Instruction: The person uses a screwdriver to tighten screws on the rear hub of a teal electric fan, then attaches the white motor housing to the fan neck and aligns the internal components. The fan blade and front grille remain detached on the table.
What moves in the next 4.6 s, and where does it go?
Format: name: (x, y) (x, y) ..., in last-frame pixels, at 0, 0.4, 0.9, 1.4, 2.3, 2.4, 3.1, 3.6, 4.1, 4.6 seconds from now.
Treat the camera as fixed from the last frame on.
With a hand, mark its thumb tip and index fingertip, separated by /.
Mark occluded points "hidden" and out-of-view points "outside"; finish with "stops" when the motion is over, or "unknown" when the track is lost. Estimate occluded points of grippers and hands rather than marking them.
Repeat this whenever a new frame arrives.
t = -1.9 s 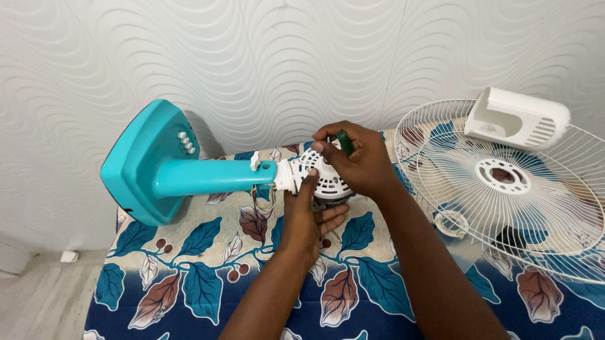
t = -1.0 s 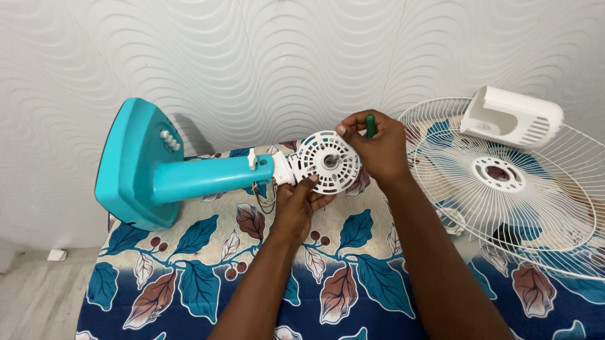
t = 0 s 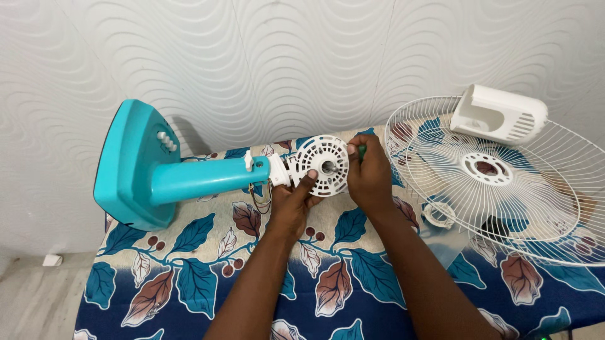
green-handled screwdriver: (361, 152) (354, 157) (344, 152) (333, 146) (337, 142) (337, 141) (347, 143) (348, 141) (351, 146) (351, 135)
right hand: (350, 145)/(353, 143) (338, 154)/(342, 150) (326, 161)/(331, 154) (327, 159)/(333, 152) (322, 156)/(334, 155) (321, 156)/(335, 157) (325, 155)/(333, 157) (324, 159)/(330, 153) (358, 112)/(347, 130) (334, 138)/(344, 137)

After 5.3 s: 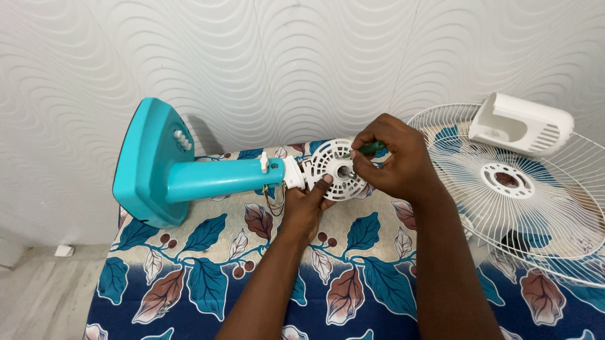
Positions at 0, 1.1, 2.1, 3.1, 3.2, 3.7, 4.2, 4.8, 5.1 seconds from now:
green-handled screwdriver: (368, 149) (354, 156) hidden (356, 166) (356, 166) (355, 169) (355, 168) stops
right hand: (355, 159)/(358, 147) (347, 167)/(350, 150) (334, 160)/(361, 173) (354, 171)/(368, 163) (344, 164)/(365, 167) (336, 169)/(350, 162) (350, 150)/(375, 165) (346, 152)/(374, 166) (352, 168)/(358, 157)

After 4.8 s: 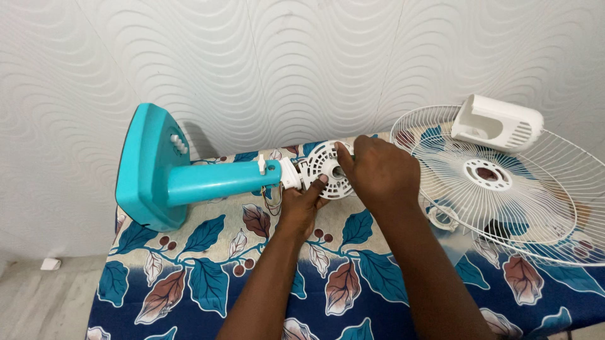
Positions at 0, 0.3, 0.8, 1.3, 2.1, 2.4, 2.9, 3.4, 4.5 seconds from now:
green-handled screwdriver: (347, 161) (347, 160) (346, 153) (347, 155) (353, 170) (349, 167) (366, 165) (358, 162) (355, 147)
right hand: (338, 149)/(364, 161) (345, 163)/(350, 153) (333, 155)/(357, 148) (327, 143)/(356, 165) (341, 169)/(351, 166) (341, 170)/(350, 154) (350, 153)/(365, 174) (343, 151)/(358, 161) (330, 140)/(351, 155)

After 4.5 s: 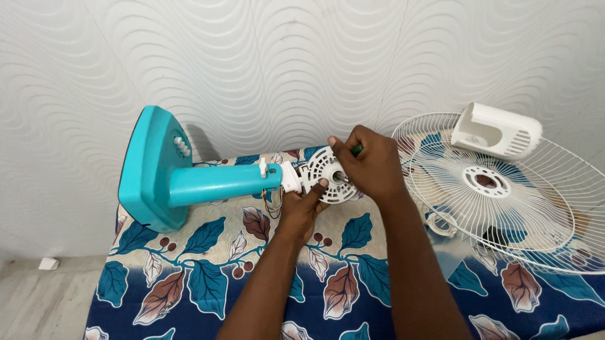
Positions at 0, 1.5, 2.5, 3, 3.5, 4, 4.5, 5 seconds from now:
teal fan body with white motor head: (226, 181) (213, 176) stops
green-handled screwdriver: (356, 150) (356, 163) stops
left hand: (324, 183)/(320, 171) (295, 169)/(306, 171) (291, 223)/(284, 216) (214, 277)/(205, 270) (178, 293)/(168, 301) (291, 224)/(286, 219) (337, 223)/(332, 215) (331, 217)/(328, 212)
right hand: (332, 143)/(352, 158) (341, 153)/(336, 155) stops

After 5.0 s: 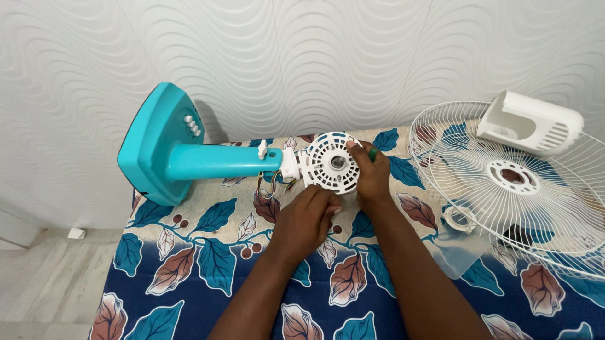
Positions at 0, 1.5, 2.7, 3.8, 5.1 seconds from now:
left hand: (338, 207)/(335, 201) (317, 184)/(315, 180) (321, 170)/(313, 161) (305, 176)/(297, 184) (313, 183)/(305, 173)

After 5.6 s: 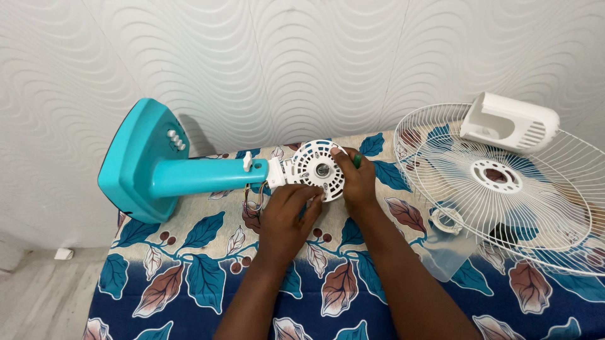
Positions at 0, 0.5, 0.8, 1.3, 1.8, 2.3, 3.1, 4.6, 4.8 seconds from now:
green-handled screwdriver: (357, 161) (358, 157) (359, 157) (357, 154) (332, 182) (336, 181) (350, 168) stops
left hand: (319, 198)/(318, 189) (322, 183)/(319, 174) (313, 163)/(309, 157) (308, 157)/(308, 153) (307, 156)/(307, 150) (302, 159)/(306, 152) (291, 164)/(293, 164) (296, 168)/(304, 165) (296, 169)/(304, 166)
right hand: (336, 150)/(329, 151) (337, 147)/(331, 147) (338, 145)/(335, 146) (342, 144)/(335, 150) (313, 171)/(317, 157) (321, 161)/(326, 156) (328, 155)/(333, 148) (333, 160)/(333, 149) (333, 158)/(334, 148)

